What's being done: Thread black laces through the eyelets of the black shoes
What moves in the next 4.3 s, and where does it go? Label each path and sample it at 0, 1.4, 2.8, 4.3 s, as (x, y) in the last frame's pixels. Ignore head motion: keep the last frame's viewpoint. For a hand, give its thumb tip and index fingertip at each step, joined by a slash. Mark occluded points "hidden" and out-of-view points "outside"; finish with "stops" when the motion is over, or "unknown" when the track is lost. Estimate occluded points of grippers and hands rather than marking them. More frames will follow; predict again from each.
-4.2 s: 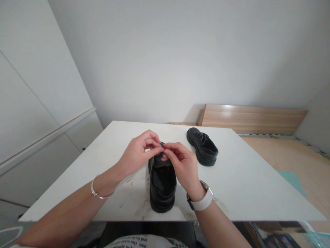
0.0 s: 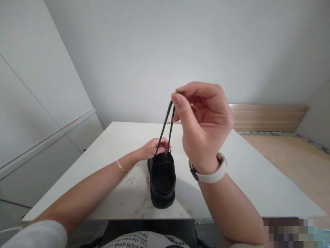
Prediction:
black shoelace: (167, 126) (162, 130) (160, 155) (162, 154)
left hand: (171, 149)/(170, 149) (170, 113)/(176, 109) (143, 151)/(144, 153) (157, 163)/(162, 157)

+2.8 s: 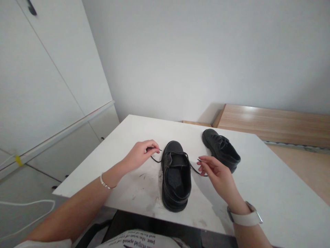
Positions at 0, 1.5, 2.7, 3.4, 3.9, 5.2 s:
black shoelace: (175, 155) (178, 155) (187, 157) (189, 144) (187, 154) (182, 157)
left hand: (159, 148)/(159, 150) (172, 163)/(178, 157) (185, 141)/(189, 144) (203, 120)/(192, 118) (185, 125)/(186, 116) (171, 158)/(173, 161)
right hand: (202, 163)/(199, 159) (191, 164)/(184, 154) (197, 144)/(191, 146) (197, 114)/(195, 115) (213, 131)/(208, 131) (196, 164)/(194, 166)

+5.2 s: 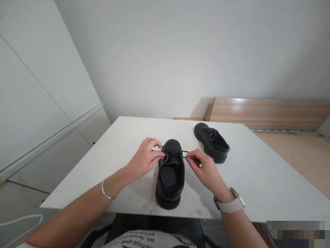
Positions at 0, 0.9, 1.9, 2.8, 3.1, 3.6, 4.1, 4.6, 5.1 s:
left hand: (163, 155)/(166, 158) (164, 158)/(168, 158) (169, 130)/(169, 132) (176, 145)/(179, 143) (144, 135)/(146, 135) (160, 161)/(163, 164) (160, 161)/(164, 163) (160, 162)/(163, 164) (163, 163)/(167, 165)
right hand: (188, 157)/(187, 160) (178, 162)/(179, 160) (189, 139)/(187, 141) (190, 139)/(189, 141) (209, 147)/(208, 147) (190, 164)/(186, 166) stops

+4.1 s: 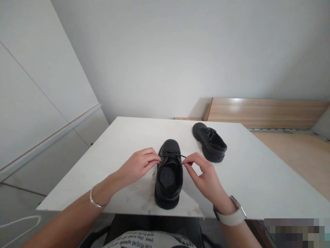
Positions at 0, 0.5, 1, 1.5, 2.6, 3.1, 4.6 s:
left hand: (158, 160)/(162, 163) (158, 162)/(161, 163) (162, 163)/(165, 164) (159, 161)/(162, 162) (164, 163)/(165, 164) (164, 164)/(166, 165) (163, 161)/(165, 163)
right hand: (187, 163)/(184, 165) (187, 162)/(185, 164) (188, 164)/(184, 165) (189, 163)/(185, 165) (186, 161)/(179, 162) stops

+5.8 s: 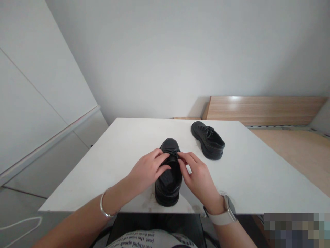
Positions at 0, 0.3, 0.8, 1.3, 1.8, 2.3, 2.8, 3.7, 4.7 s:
left hand: (168, 164)/(170, 157) (161, 159)/(169, 158) (166, 143)/(167, 145) (171, 147)/(170, 136) (176, 154)/(175, 159) (172, 158)/(177, 159) (168, 158)/(164, 159) (174, 155)/(175, 156) (171, 158)/(174, 163)
right hand: (180, 161)/(176, 156) (183, 163)/(173, 157) (179, 146)/(174, 148) (169, 147)/(169, 148) (171, 147)/(166, 148) (175, 152)/(168, 156) (179, 151)/(181, 155) (174, 156)/(171, 155) (178, 155)/(171, 155)

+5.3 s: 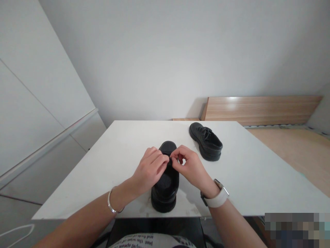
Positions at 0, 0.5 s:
left hand: (166, 160)/(168, 165) (160, 171)/(164, 150)

